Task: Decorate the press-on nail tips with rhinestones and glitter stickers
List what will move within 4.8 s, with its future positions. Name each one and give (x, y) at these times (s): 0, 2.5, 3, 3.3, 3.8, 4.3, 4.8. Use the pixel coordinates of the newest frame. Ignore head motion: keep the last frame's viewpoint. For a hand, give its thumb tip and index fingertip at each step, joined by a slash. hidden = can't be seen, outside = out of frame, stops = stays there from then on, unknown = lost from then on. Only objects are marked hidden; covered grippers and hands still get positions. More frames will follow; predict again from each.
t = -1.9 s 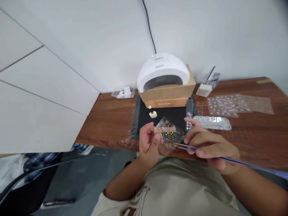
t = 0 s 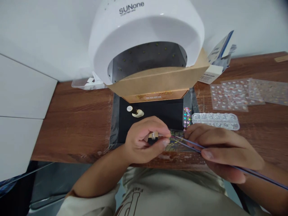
purple tweezers: (230, 164) hidden hidden hidden (221, 155) stops
left hand: (169, 143)/(173, 137) (171, 145)/(174, 138) (173, 145)/(174, 139) (173, 145)/(174, 141) (173, 147)/(174, 142) (174, 150)/(175, 146) (175, 150)/(175, 148)

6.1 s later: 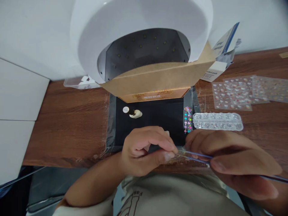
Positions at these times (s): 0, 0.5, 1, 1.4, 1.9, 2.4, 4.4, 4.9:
purple tweezers: (234, 166) (232, 172) (231, 169) (233, 175) (233, 181) hidden (230, 166) (230, 167)
clear sheet of colorful glitter stickers: (180, 154) (179, 154) (179, 156) (177, 158) (176, 159) (177, 156) (176, 151) (174, 156)
left hand: (174, 156)/(177, 156) (174, 158)/(177, 159) (176, 161)/(177, 162) (174, 158)/(177, 160) (176, 156)/(178, 151) (176, 155)/(179, 149) (173, 150)/(177, 151) (177, 153)/(174, 152)
right hand: (276, 211)/(216, 178) outside/(212, 178) (282, 214)/(217, 183) outside/(219, 190) (228, 198)/(212, 197) unknown

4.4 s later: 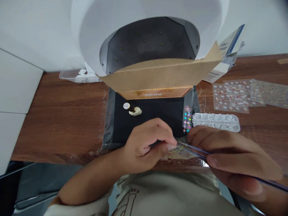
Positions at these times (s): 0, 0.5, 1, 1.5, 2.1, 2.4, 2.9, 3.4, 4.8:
purple tweezers: (232, 166) (233, 167) (232, 165) (232, 162) (233, 164) (232, 158) (233, 156) hidden (231, 159)
clear sheet of colorful glitter stickers: (177, 150) (176, 154) (175, 155) (173, 157) (170, 157) (170, 158) (170, 157) (171, 156) (170, 160)
left hand: (174, 148)/(178, 150) (178, 152)/(176, 151) (179, 151)/(177, 148) (179, 151)/(178, 146) (178, 149)/(178, 145) stops
right hand: (248, 200)/(208, 170) (246, 196)/(211, 174) (248, 192)/(211, 169) (250, 183)/(211, 166) (254, 186)/(215, 166) (251, 179)/(213, 160) (245, 177)/(212, 158) unknown

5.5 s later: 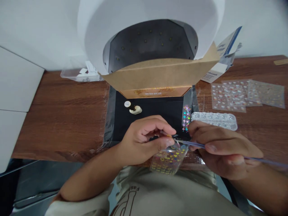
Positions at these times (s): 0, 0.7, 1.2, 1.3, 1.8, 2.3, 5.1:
purple tweezers: (227, 153) (226, 173) (268, 166) (286, 163) (224, 145) (204, 133) hidden
clear sheet of colorful glitter stickers: (169, 158) (166, 156) (171, 155) (161, 147) (105, 134) stops
left hand: (176, 145)/(177, 140) (174, 143)/(177, 140) (170, 138)/(171, 134) (153, 135)/(152, 129) (97, 127)/(89, 119) (153, 141)/(152, 131) (156, 141)/(156, 135)
right hand: (234, 165)/(208, 153) (226, 196)/(200, 177) unknown

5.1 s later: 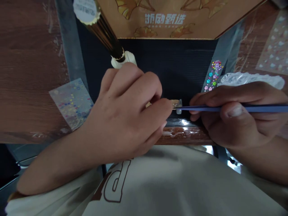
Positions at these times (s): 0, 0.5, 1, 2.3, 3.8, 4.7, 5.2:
purple tweezers: hidden (248, 101) (287, 116) (129, 126) (126, 136) (129, 133) (106, 132)
left hand: (160, 120)/(159, 110) (158, 119)/(161, 111) (178, 155)/(190, 141) (165, 113)/(169, 111) (165, 115)/(170, 115) (167, 114)/(173, 114) (159, 103)/(161, 107)

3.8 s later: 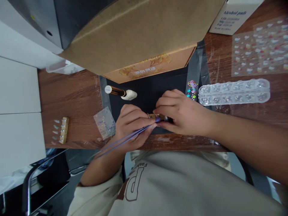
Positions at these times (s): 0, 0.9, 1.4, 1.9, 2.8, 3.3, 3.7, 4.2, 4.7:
purple tweezers: (129, 137) (130, 135) (117, 132) (107, 140) (130, 136) (127, 134) (131, 135) (137, 139) (104, 144)
left hand: (156, 124)/(156, 123) (157, 123)/(158, 123) (144, 117)/(146, 119) (144, 119)/(144, 120) (155, 126)/(154, 125) (152, 125)/(151, 124) (157, 124)/(157, 124) (159, 125)/(159, 124) (138, 122)/(138, 123)
right hand: (156, 123)/(156, 117) (156, 122)/(156, 117) (156, 124)/(156, 117) (155, 127)/(157, 114) (156, 127)/(158, 120) (156, 126)/(157, 118) (156, 125)/(158, 118) (156, 125)/(157, 119) (155, 130)/(152, 112)

